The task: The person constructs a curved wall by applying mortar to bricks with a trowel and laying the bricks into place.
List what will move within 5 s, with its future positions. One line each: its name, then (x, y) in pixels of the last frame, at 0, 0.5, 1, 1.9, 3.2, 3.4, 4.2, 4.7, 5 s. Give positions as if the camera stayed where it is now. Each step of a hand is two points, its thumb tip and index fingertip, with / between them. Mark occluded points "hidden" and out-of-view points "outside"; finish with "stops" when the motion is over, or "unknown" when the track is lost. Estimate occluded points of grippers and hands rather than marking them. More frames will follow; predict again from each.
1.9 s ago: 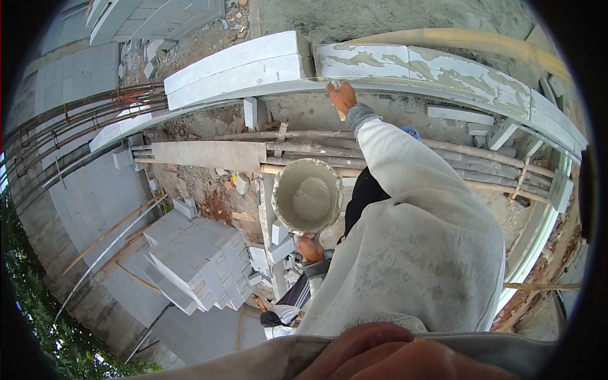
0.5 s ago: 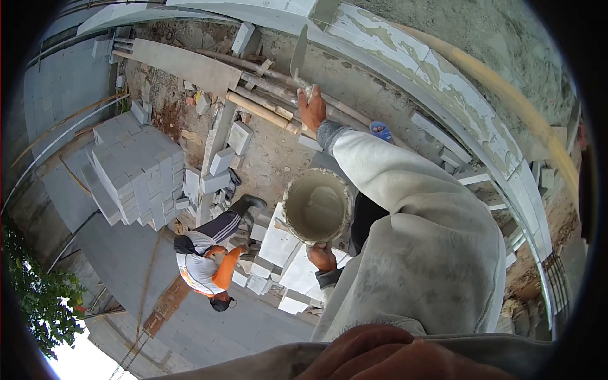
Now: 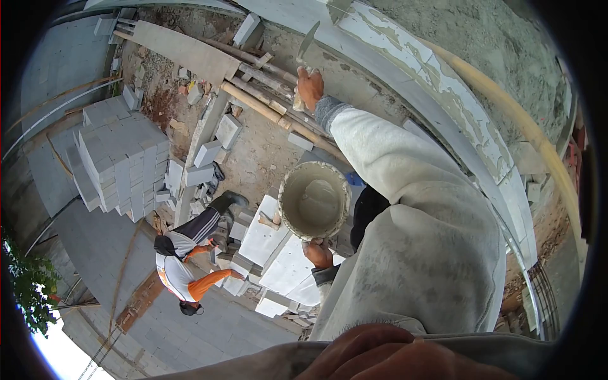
mortar bucket: (313, 199) (309, 223) (293, 257) (307, 323) (315, 315) (315, 315) hidden hidden hidden
mortar trowel: (305, 55) (288, 102) (305, 254) (302, 316) (302, 316) (302, 316) hidden hidden hidden
white concrete block: (288, 266) (288, 266) (288, 266) (288, 266) (302, 220) (285, 207) (424, 91) (476, 60) (434, 50)
left hand: (317, 239)/(311, 231) (321, 254)/(314, 249) (317, 263)/(311, 260) (341, 315)/(335, 314) (295, 251)/(289, 230) (275, 237)/(266, 205) (299, 146)/(287, 135) (397, 81)/(391, 85) (418, 63)/(409, 80)
right hand: (302, 66)/(309, 71) (290, 76)/(292, 83) (330, 243)/(311, 233) (300, 256)/(300, 238) (377, 242)/(363, 191) (362, 283)/(324, 197) (508, 173)/(532, 94) (520, 108)/(530, 70) (478, 89)/(486, 56)

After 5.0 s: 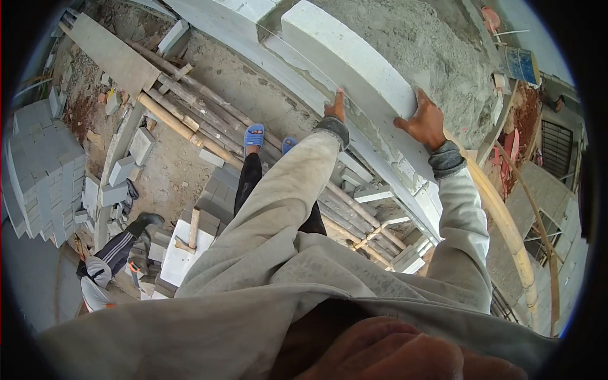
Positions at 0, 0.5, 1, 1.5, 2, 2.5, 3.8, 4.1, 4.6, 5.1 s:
white concrete block: (359, 76) (327, 66) (324, 65) (331, 76) (335, 84) (319, 84) (384, 119) (376, 111) (368, 107) (365, 104)
wooden-handled hatchet: (192, 233) (192, 233) (192, 233) (192, 233) (192, 233) (192, 233) (331, 196) (350, 182) (354, 167) (355, 194)
left hand: (340, 88)/(327, 103) (317, 79)/(321, 87) (314, 80)/(323, 84) (313, 83)/(321, 85) (315, 81)/(325, 84) (220, 193)/(225, 193) (378, 158)/(351, 145) (393, 127)/(364, 117) (387, 123)/(363, 114) (393, 125)/(361, 115)
right hand: (401, 121)/(416, 89) (366, 113)/(381, 83) (362, 111)/(377, 82) (361, 111)/(376, 83) (361, 111)/(377, 83) (355, 131)/(359, 125) (386, 215)/(381, 214) (405, 206)/(399, 204) (408, 189)/(405, 184) (393, 222)/(394, 211)

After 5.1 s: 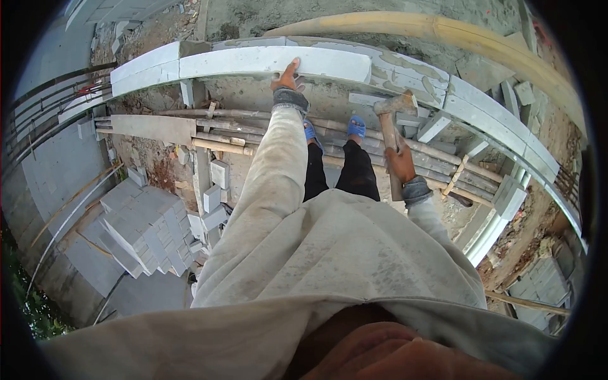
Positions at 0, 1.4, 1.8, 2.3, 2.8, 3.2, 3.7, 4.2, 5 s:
white concrete block: (275, 62) (251, 56) (275, 61) (275, 60) (278, 60) (258, 60) stops
wooden-handled hatchet: (391, 135) (235, 53) (362, 141) (374, 108) (430, 167) (436, 162) (316, 151) (293, 230) (269, 216)
left hand: (296, 59)/(285, 70) (237, 63)/(237, 64) (226, 62)/(229, 66) (278, 65)/(269, 76) (302, 37)/(270, 34) (272, 140)/(251, 151) (315, 208)/(316, 209) (337, 259)/(346, 256) (338, 253)/(349, 253)
right hand: (387, 148)/(389, 135) (211, 82)/(198, 65) (335, 170)/(338, 152) (384, 117)/(383, 113) (434, 175)/(431, 178) (436, 180)/(438, 179) (325, 190)/(321, 181) (289, 255)/(280, 251) (266, 237)/(259, 234)

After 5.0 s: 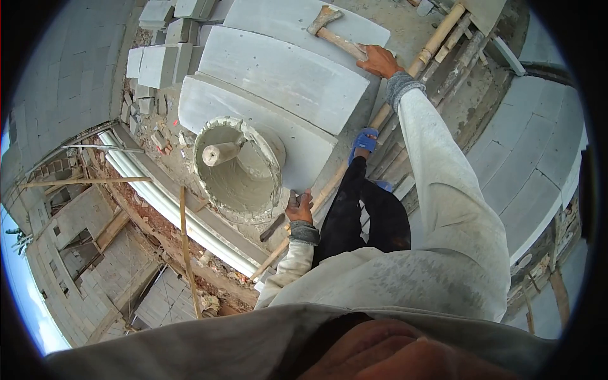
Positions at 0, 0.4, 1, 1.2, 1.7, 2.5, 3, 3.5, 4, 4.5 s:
white concrete block: (282, 78) (282, 79) (317, 82) (351, 92) (444, 174) (473, 264) (522, 315) (523, 317) (531, 262) (534, 243)
left hand: (307, 191)/(293, 192) (303, 189)/(302, 188) (311, 185)/(300, 189) (343, 170)/(331, 161) (380, 142)/(412, 129) (469, 268)/(474, 261) (520, 320)/(517, 307) (463, 123)/(461, 105) (410, 62)/(399, 58) (392, 60)/(374, 53)
right hand: (358, 62)/(361, 47) (339, 103)/(345, 101) (386, 109)/(386, 104) (430, 125)/(430, 116) (462, 296)/(500, 274) (412, 362)/(453, 351) (480, 367)/(491, 366) (517, 336)/(521, 338) (519, 292)/(525, 294) (520, 271)/(526, 274)

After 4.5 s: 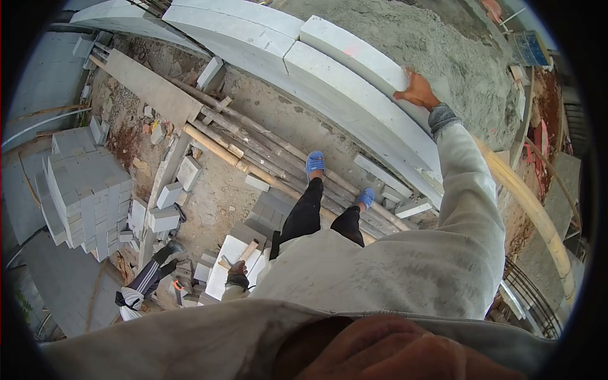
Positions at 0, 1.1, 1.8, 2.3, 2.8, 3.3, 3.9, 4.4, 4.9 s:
white concrete block: (366, 60) (383, 79) (383, 79) (383, 79) (383, 79) (385, 88) stops
wooden-handled hatchet: (244, 255) (244, 255) (244, 255) (239, 256) (456, 153) (434, 135) (436, 142) (417, 215) (435, 174)
left hand: (243, 259)/(242, 260) (255, 222)/(251, 218) (246, 251)/(257, 247) (252, 238)/(259, 234) (404, 187)/(403, 167) (394, 106)/(397, 91) (391, 106)/(394, 91) (419, 124)/(403, 86) unknown
right hand: (398, 96)/(405, 68) (423, 108)/(413, 117) (398, 204)/(398, 205) (390, 224)/(387, 217) (442, 187)/(461, 173) (430, 170)/(447, 158) (433, 180)/(448, 167) (423, 238)/(423, 231) (443, 186)/(437, 181)

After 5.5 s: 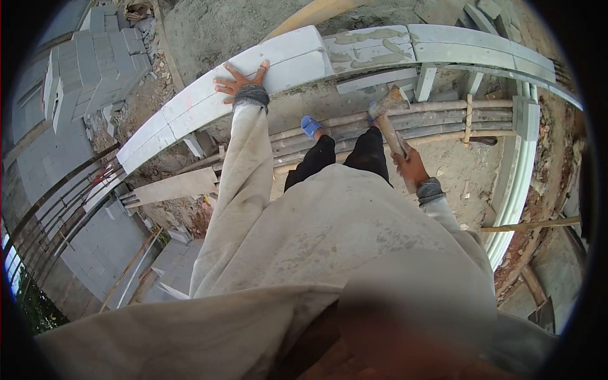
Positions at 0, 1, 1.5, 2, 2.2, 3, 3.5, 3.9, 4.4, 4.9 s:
wooden-handled hatchet: (391, 131) (283, 68) (283, 65) (230, 85) (199, 96) (182, 108) (183, 118) (237, 74) (280, 61) (293, 74)
left hand: (268, 64)/(225, 66) (247, 74)/(224, 71) (246, 73)/(224, 69) (224, 98)/(207, 90) (214, 101)/(201, 93) (198, 111)/(187, 102) (189, 115)/(178, 112) (251, 70)/(214, 69) (254, 69)/(215, 70) unknown
right hand: (394, 153)/(394, 137) (315, 98)/(304, 70) (318, 94)/(307, 67) (269, 99)/(254, 78) (246, 108)/(226, 89) (222, 116)/(205, 100) (223, 123)/(208, 106) (278, 104)/(267, 78) (313, 96)/(303, 69) (331, 111)/(323, 83)

